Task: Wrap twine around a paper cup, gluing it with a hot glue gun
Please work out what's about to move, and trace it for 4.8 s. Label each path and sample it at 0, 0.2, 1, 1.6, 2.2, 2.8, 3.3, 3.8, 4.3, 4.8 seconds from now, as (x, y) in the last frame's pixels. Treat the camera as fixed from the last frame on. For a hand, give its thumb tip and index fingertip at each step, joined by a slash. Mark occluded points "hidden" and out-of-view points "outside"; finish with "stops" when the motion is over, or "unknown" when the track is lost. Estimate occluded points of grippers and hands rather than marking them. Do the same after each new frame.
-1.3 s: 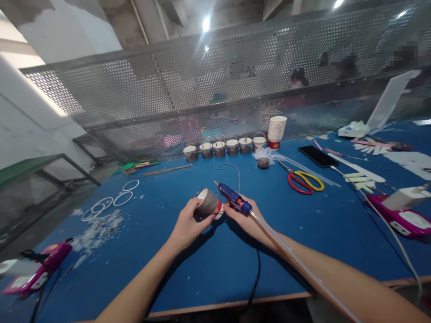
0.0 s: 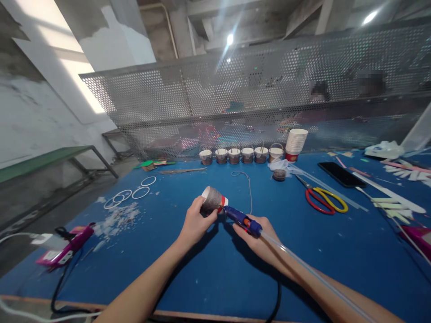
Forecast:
twine-wrapped paper cup: (214, 200) (215, 200) (216, 201) (215, 201) (213, 201) (214, 201) (213, 201) (221, 210) (225, 216) (226, 216)
blue hot glue gun: (242, 220) (242, 220) (245, 215) (245, 214) (241, 219) (243, 216) (246, 216) (242, 210) stops
left hand: (215, 209)/(212, 209) (215, 209)/(212, 209) (215, 212)/(213, 209) (213, 213)/(213, 208) (212, 213)/(213, 207) (212, 213)/(213, 207) (214, 210)/(213, 207) (224, 215)/(222, 209) (226, 222)/(227, 216) (224, 223)/(225, 219)
right hand: (236, 225)/(245, 235) (236, 225)/(245, 235) (238, 220)/(247, 231) (238, 219)/(248, 230) (236, 225)/(245, 235) (237, 222)/(247, 232) (237, 221)/(245, 230) (233, 218)/(237, 220) (237, 216)/(241, 219) (237, 217)/(241, 219)

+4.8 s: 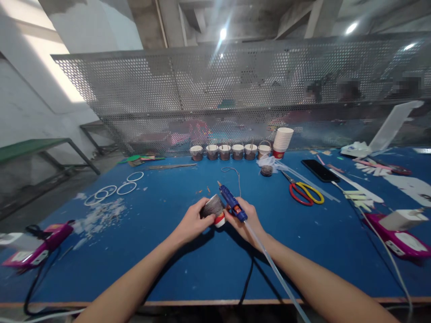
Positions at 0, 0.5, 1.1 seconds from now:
blue hot glue gun: (232, 203) (238, 197) (241, 199)
left hand: (213, 216)/(214, 213) (209, 206)/(207, 213) (208, 205)/(209, 206)
right hand: (226, 210)/(230, 212) (230, 205)/(233, 206) (231, 204)/(231, 204)

